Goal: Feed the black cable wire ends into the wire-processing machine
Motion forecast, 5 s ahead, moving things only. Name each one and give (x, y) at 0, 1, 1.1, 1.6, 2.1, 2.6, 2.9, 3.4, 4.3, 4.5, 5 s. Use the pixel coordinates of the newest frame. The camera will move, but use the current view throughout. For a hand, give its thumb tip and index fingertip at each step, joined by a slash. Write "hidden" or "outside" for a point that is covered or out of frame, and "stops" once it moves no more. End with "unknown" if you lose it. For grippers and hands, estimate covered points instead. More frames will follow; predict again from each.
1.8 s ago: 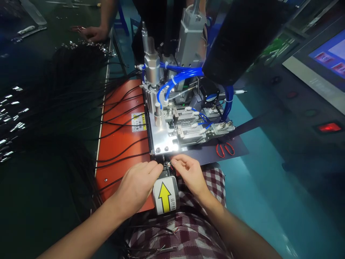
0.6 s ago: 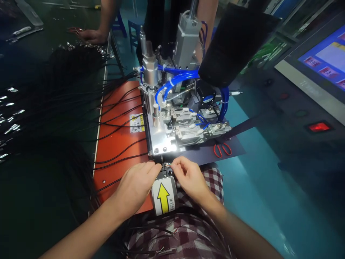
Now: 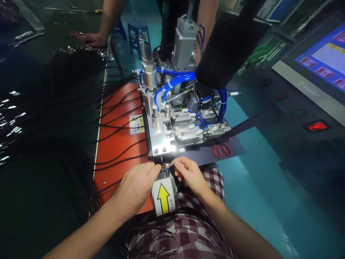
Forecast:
black cable with stripped wire ends: (163, 167) (164, 166) (164, 165) (167, 166) (142, 174) (124, 162) stops
black cable with stripped wire ends: hidden hidden hidden hidden hidden hidden hidden (99, 233) (155, 204) (159, 187) (174, 182)
left hand: (153, 173)/(160, 171) (153, 180)/(162, 170) (157, 179)/(165, 170) (157, 176)/(166, 169) (131, 196)/(137, 174) (130, 193)/(137, 173) (127, 174)/(135, 161) (94, 222)/(98, 234) (149, 203)/(149, 213) (160, 192)/(162, 197) (174, 186)/(178, 190)
right hand: (173, 161)/(173, 167) (169, 160)/(172, 168) (169, 159)/(172, 168) (170, 160)/(172, 169) (169, 161)/(171, 169) (187, 160)/(183, 166) (188, 165)/(187, 171) (190, 174)/(189, 180) (189, 206)/(192, 208) (186, 242)/(186, 242) (185, 180)/(185, 185)

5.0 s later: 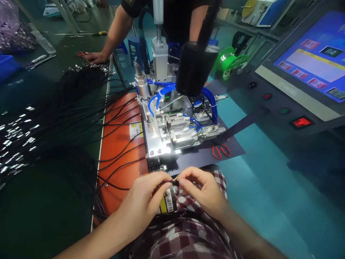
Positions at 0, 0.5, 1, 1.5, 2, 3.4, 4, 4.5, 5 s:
black cable with stripped wire ends: (169, 181) (164, 181) (163, 181) (164, 180) (162, 178) (164, 180) stops
left hand: (169, 185)/(173, 188) (168, 185)/(164, 190) (169, 184)/(163, 188) (167, 178)/(167, 181) (166, 176)/(164, 180) (167, 179)/(164, 185) stops
right hand: (179, 179)/(180, 184) (176, 177)/(176, 183) (171, 181)/(172, 185) (169, 182)/(172, 188) (169, 181)/(167, 183) (168, 177)/(169, 181) (169, 178)/(169, 181) (171, 182)/(170, 182) (169, 185)/(169, 188)

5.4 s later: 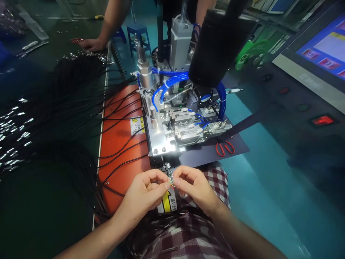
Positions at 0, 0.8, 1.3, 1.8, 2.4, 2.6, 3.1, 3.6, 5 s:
black cable with stripped wire ends: (169, 182) (169, 180) (168, 179) (168, 178) (168, 179) (168, 179) (169, 179) (169, 180) (166, 171)
left hand: (172, 181)/(168, 186) (173, 181)/(167, 186) (172, 180)/(167, 185) (171, 178)/(166, 184) (170, 179)/(167, 185) (172, 180)/(168, 186) (174, 179)/(168, 185) (172, 181)/(168, 189) (163, 173)/(168, 172)
right hand: (172, 179)/(175, 185) (174, 181)/(177, 186) (171, 179)/(173, 184) (173, 178)/(173, 185) (172, 177)/(173, 182) (172, 176)/(174, 183) (173, 176)/(175, 184) (173, 179)/(176, 186) (173, 165)/(176, 172)

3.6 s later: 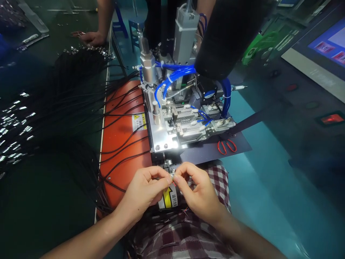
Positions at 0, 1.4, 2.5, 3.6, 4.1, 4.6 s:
black cable with stripped wire ends: (170, 176) (167, 167) (168, 162) stops
left hand: (174, 178)/(169, 185) (165, 169)/(169, 168) (158, 171)/(169, 163) (159, 171)/(169, 161) (159, 171)/(169, 162) (158, 170)/(167, 165)
right hand: (175, 175)/(177, 182) (174, 161)/(177, 169) (172, 158)/(176, 165) stops

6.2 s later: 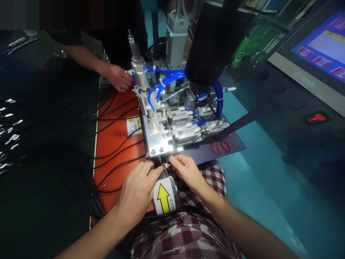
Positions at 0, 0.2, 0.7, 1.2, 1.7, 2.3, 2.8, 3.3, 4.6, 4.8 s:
black cable with stripped wire ends: (164, 167) (163, 168) (164, 167) (163, 167) (164, 167) (164, 167) (165, 167) (152, 173) (122, 164) (122, 164)
black cable with stripped wire ends: hidden hidden hidden hidden hidden hidden hidden hidden (139, 223) (143, 209)
left hand: (151, 175)/(162, 169) (150, 176)/(162, 169) (152, 175)/(163, 168) (151, 175)/(162, 168) (151, 175)/(162, 168) (153, 175)/(162, 168) (155, 178)/(165, 169) (143, 186)/(150, 171) (130, 220)/(139, 224) (128, 214)/(131, 221)
right hand: (168, 158)/(170, 166) (167, 161)/(168, 166) (168, 160)/(172, 167) (169, 169)/(171, 174) (170, 164)/(173, 170) (169, 162)/(171, 168) (168, 162)/(171, 168) (168, 162)/(171, 169) (195, 167)/(192, 169) (196, 169)/(188, 175)

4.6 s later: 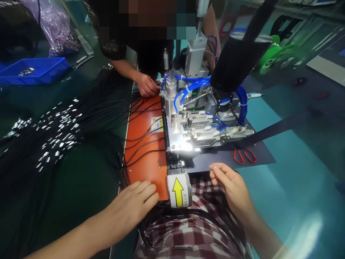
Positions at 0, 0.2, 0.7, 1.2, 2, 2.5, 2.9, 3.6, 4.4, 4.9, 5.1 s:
black cable with stripped wire ends: (157, 202) (162, 191) (191, 184) (190, 174) (188, 176) (188, 173) (188, 173) (188, 174) stops
left hand: (151, 197)/(157, 204) (151, 191)/(152, 198) (188, 191)/(189, 182) (193, 176)/(192, 182) (190, 177)/(188, 184) (191, 174)/(190, 185) (191, 174)/(191, 186) (190, 176)/(193, 179) stops
right hand: (212, 166)/(209, 169) (213, 167)/(204, 172) (219, 176)/(204, 184) (211, 166)/(201, 175) (200, 176)/(197, 187) (200, 168)/(197, 173) (200, 166)/(195, 172) (193, 175)/(194, 180) (192, 178)/(191, 183) (196, 177)/(195, 178) (194, 179)/(195, 179)

